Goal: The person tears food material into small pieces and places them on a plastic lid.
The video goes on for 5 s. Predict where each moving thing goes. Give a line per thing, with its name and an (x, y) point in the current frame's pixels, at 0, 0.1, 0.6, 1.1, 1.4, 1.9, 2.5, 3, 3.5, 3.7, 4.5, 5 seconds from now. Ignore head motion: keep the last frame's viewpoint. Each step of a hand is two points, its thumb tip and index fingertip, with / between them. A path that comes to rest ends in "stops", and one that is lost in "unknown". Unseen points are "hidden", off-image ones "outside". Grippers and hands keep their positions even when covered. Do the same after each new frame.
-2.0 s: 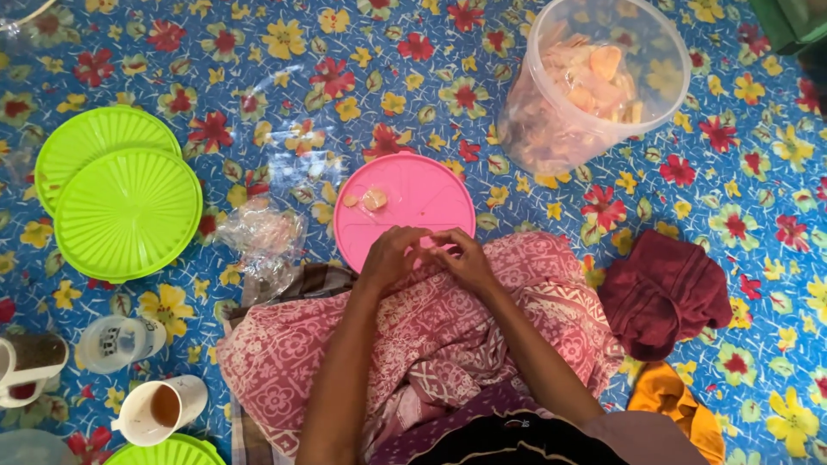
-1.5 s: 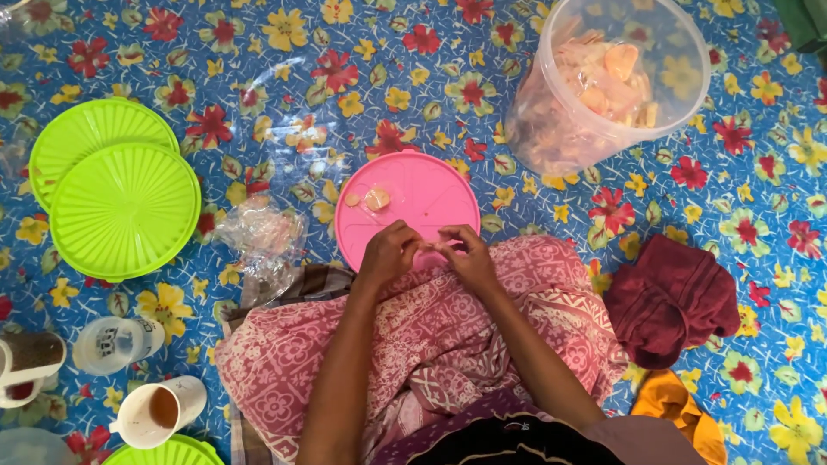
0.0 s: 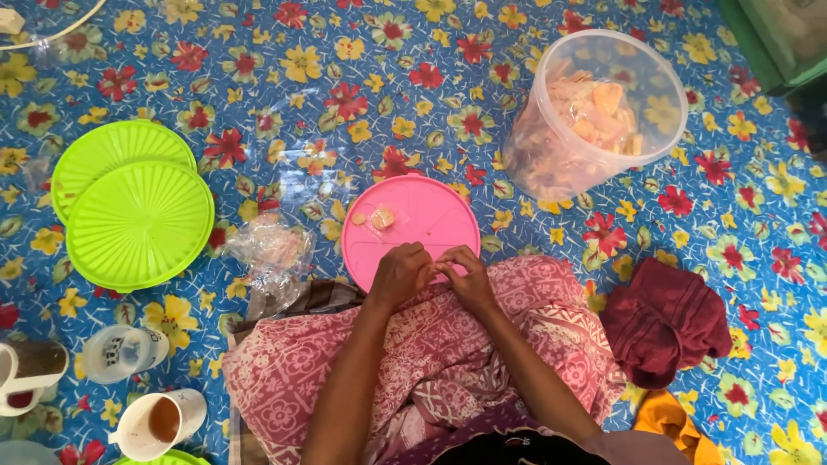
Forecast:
small clear packet of pale chips: (434, 267) (434, 268) (428, 263) (414, 251) (434, 263) (429, 264) (418, 259) (431, 266) (421, 258) (409, 246) (430, 267) (411, 255)
left hand: (431, 265)/(426, 269) (431, 266)/(425, 269) (419, 258)/(415, 263) (410, 247)/(408, 252) (428, 263)/(425, 267) (421, 258)/(416, 263) (414, 259)/(409, 264) (425, 262)/(422, 267) (412, 248)/(409, 255) (404, 244)/(403, 248) (421, 260)/(419, 264) (405, 250)/(404, 256)

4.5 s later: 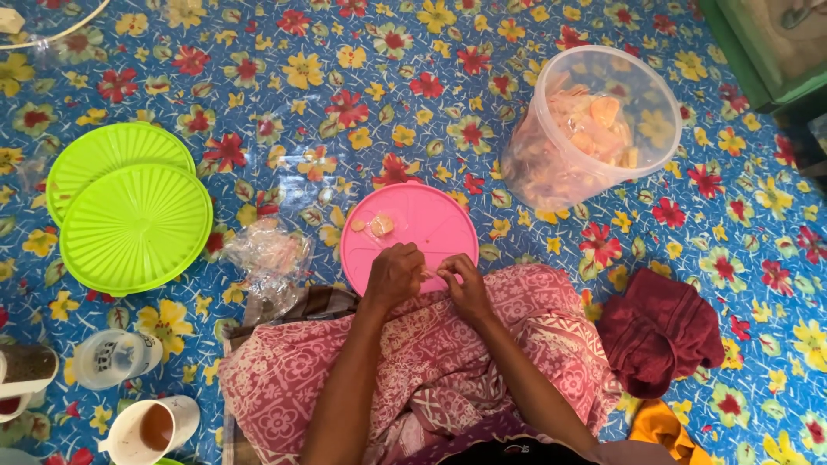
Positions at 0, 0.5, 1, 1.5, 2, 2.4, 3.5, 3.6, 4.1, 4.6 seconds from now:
small clear packet of pale chips: (429, 274) (411, 262) (425, 263) (611, 131) hidden hidden hidden hidden hidden hidden
left hand: (420, 267)/(418, 271) (405, 257)/(404, 262) (419, 255)/(416, 261) (376, 218)/(381, 209) (346, 218)/(345, 206) (327, 218)/(326, 206) (345, 222)/(340, 221) stops
right hand: (439, 271)/(439, 270) (445, 267)/(445, 263) (438, 264)/(438, 259) (613, 128)/(616, 131) (480, 190)/(470, 175) (367, 235)/(362, 221) (360, 249)/(366, 234) (368, 257)/(370, 243) (373, 249)/(375, 242) (385, 242)/(389, 238)

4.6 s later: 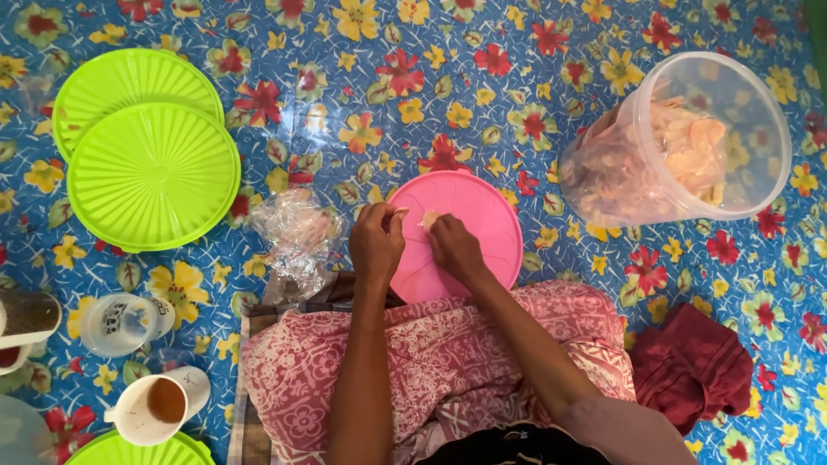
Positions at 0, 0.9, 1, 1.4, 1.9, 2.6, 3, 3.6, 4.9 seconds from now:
small clear packet of pale chips: (429, 221) (456, 252) (459, 253) (474, 261) (479, 269) (476, 259) (479, 265) (476, 273) (475, 273)
small round pale chip: (401, 211) (451, 235) (455, 238) (468, 256) (464, 252) (465, 254) (476, 261) (468, 260) hidden
left hand: (404, 214)/(397, 213) (448, 238)/(450, 234) (452, 242)/(453, 239) (467, 263)/(466, 256) (462, 260)/(461, 253) (463, 260)/(462, 252) (479, 271)/(476, 262) (468, 266)/(467, 258) (471, 272)/(465, 274)
right hand: (431, 236)/(435, 232) (457, 253)/(463, 244) (459, 256)/(466, 248) (466, 267)/(481, 258) (473, 269)/(493, 260) (475, 268)/(493, 254) (475, 272)/(490, 257) stops

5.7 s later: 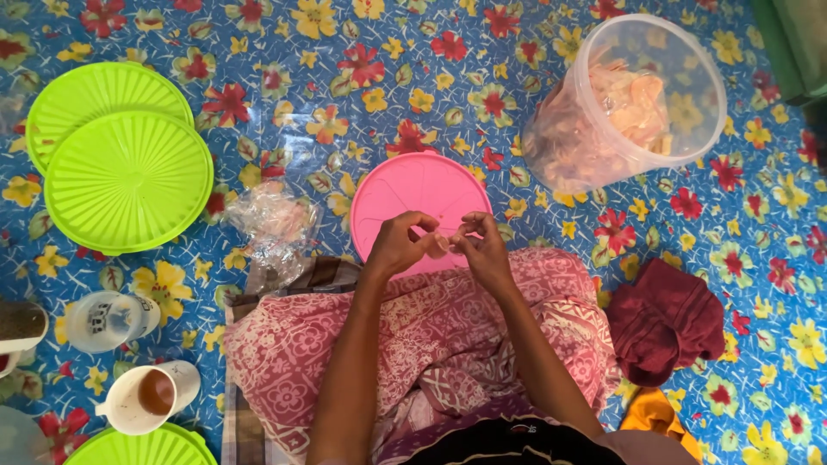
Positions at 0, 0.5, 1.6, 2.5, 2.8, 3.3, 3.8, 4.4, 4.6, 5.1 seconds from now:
small clear packet of pale chips: (437, 244) (434, 254) (422, 229) (427, 230) (414, 227) (436, 243) (425, 229) (436, 234) (433, 231) (419, 235)
left hand: (433, 237)/(437, 224) (437, 236)/(438, 232) (430, 223)/(426, 225) (436, 223)/(430, 228) (421, 219)/(416, 224) (446, 242)/(439, 246) (430, 220)/(426, 225) (443, 229)/(438, 233) (437, 224)/(433, 229) (423, 219)/(418, 228)
right hand: (456, 236)/(465, 218) (446, 243)/(450, 234) (457, 245)/(461, 240) (448, 244)/(449, 244) (457, 246)/(458, 246) (442, 247)/(443, 245) (445, 239)/(448, 240) (445, 236)/(446, 236) (443, 239)/(445, 239) (445, 246)/(447, 247)

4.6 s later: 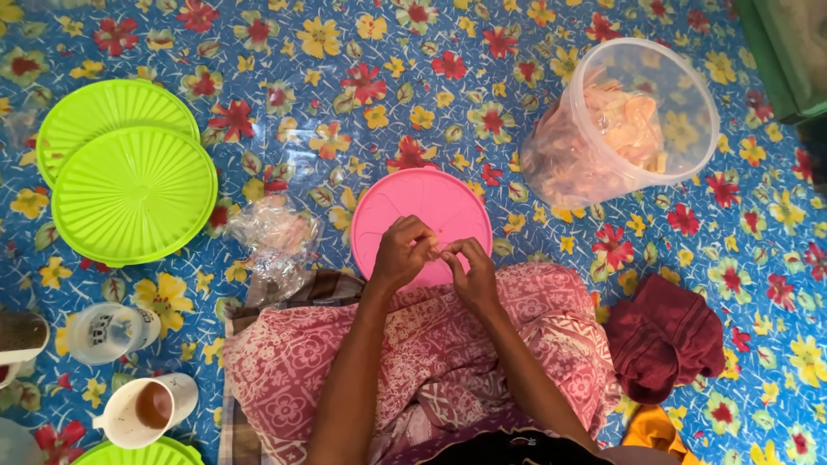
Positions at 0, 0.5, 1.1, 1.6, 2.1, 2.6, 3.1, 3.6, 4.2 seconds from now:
small clear packet of pale chips: (433, 245) (420, 249) (435, 256) (424, 241) (437, 248) (422, 245) (404, 236) (401, 230) (394, 220)
left hand: (437, 238)/(433, 243) (424, 234)/(418, 242) (442, 247)/(436, 251) (432, 230)/(425, 238) (446, 243)/(440, 248) (431, 234)/(423, 240) (406, 221)/(401, 229) (404, 215)/(399, 221) (396, 206)/(392, 211)
right hand: (444, 253)/(445, 253) (445, 260)/(447, 261) (444, 256)/(444, 257) (445, 259)/(447, 260) (444, 255)/(444, 251) (442, 258)/(444, 259) (448, 262)/(445, 263) (442, 243)/(446, 260) (472, 219)/(455, 244)

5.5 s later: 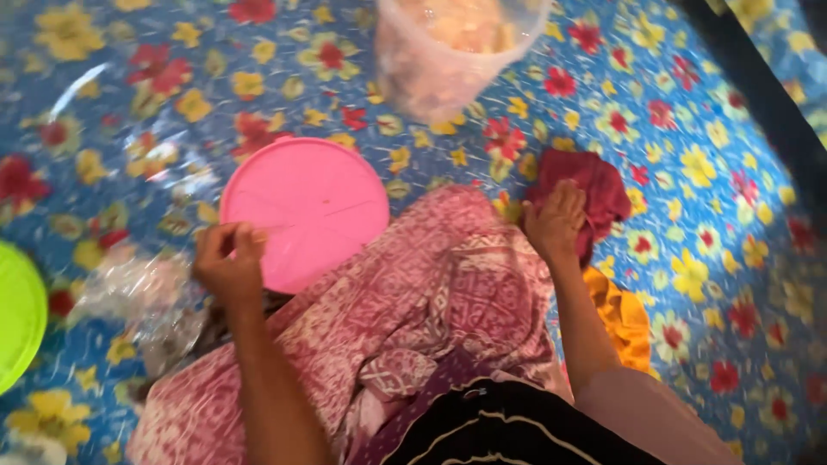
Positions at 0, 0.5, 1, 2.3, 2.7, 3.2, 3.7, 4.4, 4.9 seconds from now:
small clear packet of pale chips: (257, 238) (274, 247) (279, 245) (270, 255) (284, 252) (292, 256) (286, 253) (295, 259) (441, 75)
maroon cloth: (579, 200) (561, 210) (560, 209) stops
left hand: (244, 224)/(240, 229) (260, 234)/(260, 237) (265, 231)/(265, 236) (253, 242)/(253, 245) (279, 238)/(276, 239) (293, 242)/(291, 242) (277, 239)/(276, 244) (285, 237)/(286, 244) (283, 247)/(280, 233)
right hand: (524, 208)/(561, 184) (546, 240)/(547, 237) (559, 243)/(559, 226) (545, 249)/(535, 225) (441, 217)/(446, 249) (299, 251)/(297, 243) (304, 248)/(305, 246) (318, 255)/(321, 243) (435, 77)/(432, 67)

